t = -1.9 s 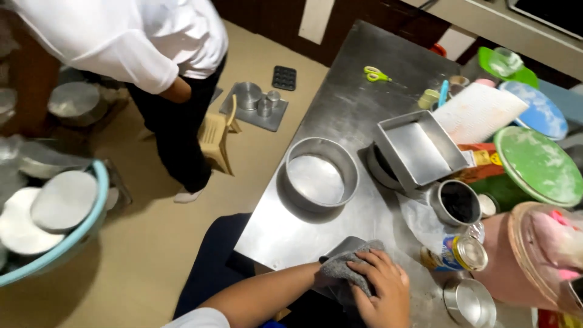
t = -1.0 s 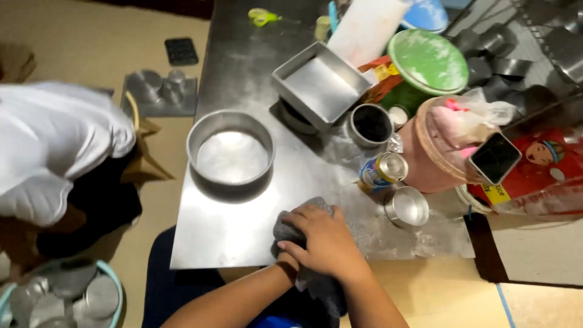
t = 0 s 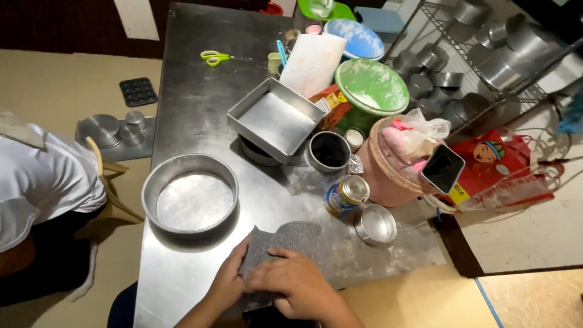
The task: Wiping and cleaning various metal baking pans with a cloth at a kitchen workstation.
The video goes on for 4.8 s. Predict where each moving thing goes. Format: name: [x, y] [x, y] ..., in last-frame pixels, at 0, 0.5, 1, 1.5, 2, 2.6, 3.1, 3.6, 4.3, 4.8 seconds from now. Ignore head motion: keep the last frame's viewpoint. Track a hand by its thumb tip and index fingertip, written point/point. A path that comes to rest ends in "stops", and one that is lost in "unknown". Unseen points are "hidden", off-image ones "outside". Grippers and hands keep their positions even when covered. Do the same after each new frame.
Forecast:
gray cloth: [284, 248] [283, 264] [296, 289] [297, 242] [288, 246] [290, 242] [296, 280] [296, 229] [297, 232] [283, 293]
medium deep round cake pan: [273, 272] [273, 267] [280, 259] [271, 259] [276, 262] [274, 262] [288, 246] [284, 253] [283, 252] [282, 239]
left hand: [261, 273]/[251, 232] [265, 277]/[255, 235] [246, 280]/[253, 230] [263, 280]/[248, 231] [261, 266]/[265, 231] [257, 267]/[261, 233] [254, 270]/[257, 223] [267, 278]/[274, 236] [270, 270]/[267, 232] [271, 279]/[263, 234]
right hand: [276, 298]/[252, 288] [276, 292]/[273, 263] [302, 276]/[299, 227] [301, 268]/[284, 235] [295, 268]/[281, 237] [291, 263]/[278, 237] [309, 248]/[314, 224] [299, 250]/[295, 224] [302, 246]/[295, 222] [293, 251]/[292, 238]

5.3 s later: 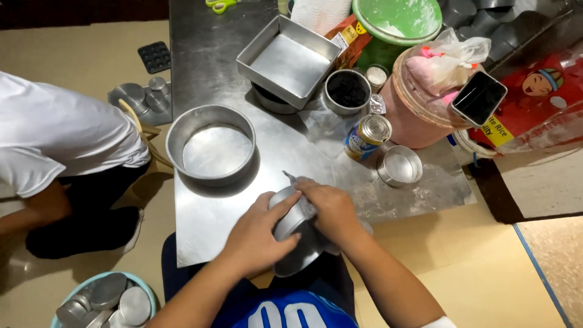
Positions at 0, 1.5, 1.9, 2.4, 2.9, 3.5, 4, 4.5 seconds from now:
gray cloth: [305, 248] [334, 205] [317, 190] [307, 201] [296, 212] [283, 225] [319, 127] [294, 86]
medium deep round cake pan: [293, 213] [297, 196] [294, 196] [305, 220] [304, 208] [291, 194] [324, 68] [311, 56]
large round cake pan: [210, 143] [210, 143] [210, 143] [210, 143] [210, 143] [210, 143] [210, 143] [228, 149]
left hand: [299, 241]/[299, 192] [278, 202]/[267, 171] [279, 204]/[262, 172] [282, 213]/[279, 180] [302, 241]/[300, 202] [273, 230]/[260, 192] [244, 200]/[237, 178] [256, 197]/[253, 183]
right hand: [314, 204]/[301, 182] [285, 218]/[285, 192] [298, 220]/[308, 195] [286, 232]/[283, 221] [290, 204]/[277, 196] [280, 234]/[269, 216] [338, 138]/[337, 128] [318, 91]/[306, 76]

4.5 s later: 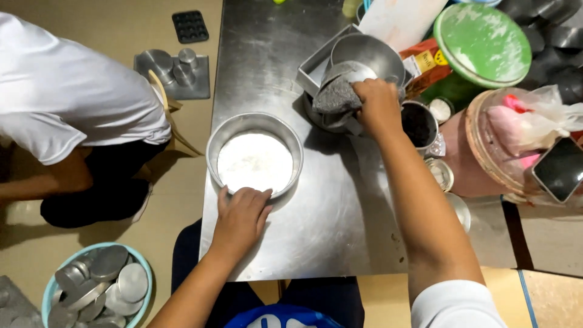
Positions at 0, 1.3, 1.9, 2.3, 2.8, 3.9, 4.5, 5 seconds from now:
gray cloth: [337, 96] [279, 247] [317, 279] [311, 222] [312, 204] [318, 211] [322, 207] [313, 209]
medium deep round cake pan: [366, 69] [350, 66] stops
large round cake pan: [254, 158] [323, 219] [323, 219] [317, 232] [315, 230] [318, 221] [322, 218] [322, 232]
left hand: [270, 210]/[270, 194] [298, 285]/[296, 252] [288, 281]/[303, 270] [287, 236]/[268, 195] [281, 248]/[268, 210] [304, 274]/[288, 233] [303, 244]/[285, 233] [295, 217]/[288, 197]
right hand: [361, 107]/[353, 89] [310, 257]/[309, 237] [386, 267]/[382, 260] [352, 223]/[359, 206] [308, 236]/[307, 222] [287, 242]/[292, 205] [293, 242]/[293, 208] [290, 243]/[297, 210]

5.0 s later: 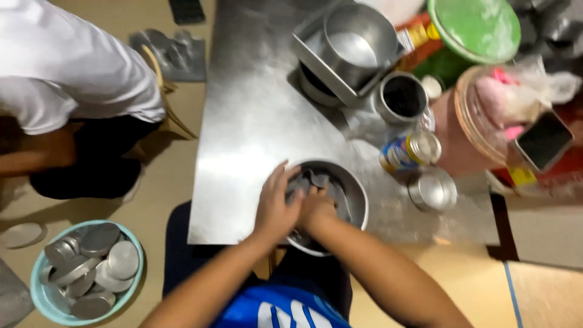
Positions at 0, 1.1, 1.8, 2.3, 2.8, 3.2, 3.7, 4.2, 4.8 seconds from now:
gray cloth: [314, 187] [327, 168] [314, 189] [305, 203] [303, 197] [307, 196] [312, 199] [317, 188] [319, 251]
large round cake pan: [323, 207] [332, 185] [327, 194] [324, 210] [322, 217] [319, 211] [312, 208] [317, 199] [307, 230]
left hand: [299, 188]/[294, 169] [296, 219]/[282, 184] [298, 225]/[293, 194] [283, 215]/[291, 189] [279, 221]/[274, 183] [284, 201]/[275, 173] [273, 188]/[286, 150] [275, 190]/[281, 160] [276, 198]/[290, 196]
right hand: [291, 218]/[299, 187] [309, 185]/[320, 164] [317, 186]/[319, 183] [307, 227]/[301, 203] [300, 213]/[301, 187] [293, 211]/[299, 186] [300, 233]/[286, 219] [298, 226]/[284, 201] [322, 282]/[318, 253]

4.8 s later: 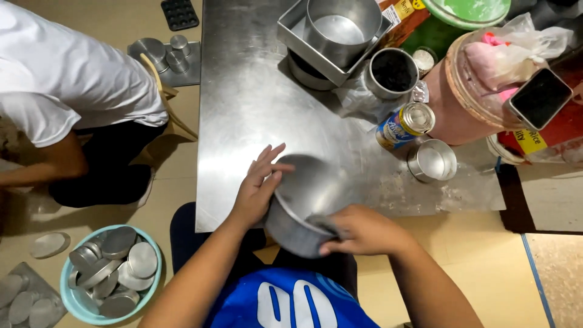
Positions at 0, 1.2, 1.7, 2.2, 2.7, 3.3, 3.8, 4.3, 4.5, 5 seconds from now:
gray cloth: [323, 225] [417, 217] [489, 188] [441, 208] [349, 224] [391, 252] [415, 273] [397, 244] [363, 266] [357, 241]
large round cake pan: [310, 206] [322, 169] [364, 229] [331, 196] [293, 197] [308, 216] [336, 243] [281, 237] [274, 207] [302, 199]
left hand: [277, 177]/[290, 175] [297, 194]/[313, 196] [328, 300]/[313, 278] [301, 214]/[311, 212] [276, 214]/[291, 216] [279, 301]/[305, 261] [272, 253]/[286, 247] [235, 184]/[245, 197] [238, 180]/[250, 187] [263, 188]/[269, 167]
right hand: [328, 253]/[322, 228] [316, 253]/[315, 223] [374, 213]/[363, 186] [337, 208]/[373, 170] [297, 237]/[306, 206] [344, 223]/[337, 205] [355, 212]/[352, 201] [355, 213]/[353, 207] [349, 213]/[348, 208] [329, 225]/[331, 217]

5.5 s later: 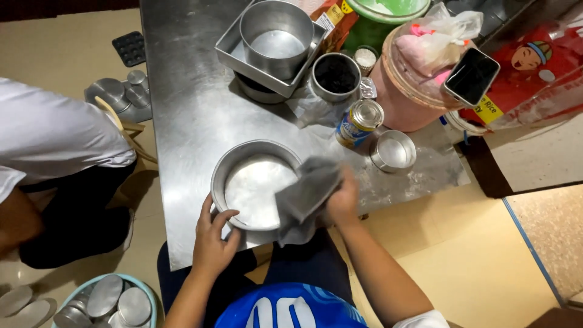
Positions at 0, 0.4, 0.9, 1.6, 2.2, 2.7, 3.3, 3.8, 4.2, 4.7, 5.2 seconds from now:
gray cloth: [305, 200] [289, 185] [289, 185] [289, 185] [289, 185] [289, 185] [289, 185] [289, 185] [289, 185] [289, 185] hidden
medium deep round cake pan: [276, 37] [276, 37] [275, 26] [252, 196] stops
large round cake pan: [258, 186] [248, 195] [249, 197] [252, 194] [252, 193] [253, 193] [253, 193] [250, 192] [249, 195] stops
square metal baking pan: [270, 52] [270, 52] [270, 52] [270, 52] [259, 47] [190, 65] [184, 112] [182, 117] stops
nested pair of round pans: [261, 90] [261, 90] [261, 90] [261, 90] [261, 90] [261, 90] [261, 90] [260, 61] [252, 47] [252, 121] [331, 183]
left hand: [238, 230]/[237, 214] [229, 240]/[210, 218] [230, 242]/[213, 224] [232, 241]/[226, 222] [230, 240]/[226, 219] [232, 241]/[227, 219] [232, 240]/[228, 219] [231, 238]/[224, 219] [230, 240]/[222, 221] [228, 236]/[219, 219] [222, 233]/[215, 218]
right hand: [321, 182]/[320, 169] [304, 96]/[300, 81] [289, 71]/[282, 70] [286, 224]/[272, 222] [277, 95]/[280, 81] [248, 107]/[244, 102] [237, 138]/[233, 132] [266, 96]/[264, 93] [256, 88]/[256, 84] [298, 180]/[303, 175] [339, 235]/[343, 232]

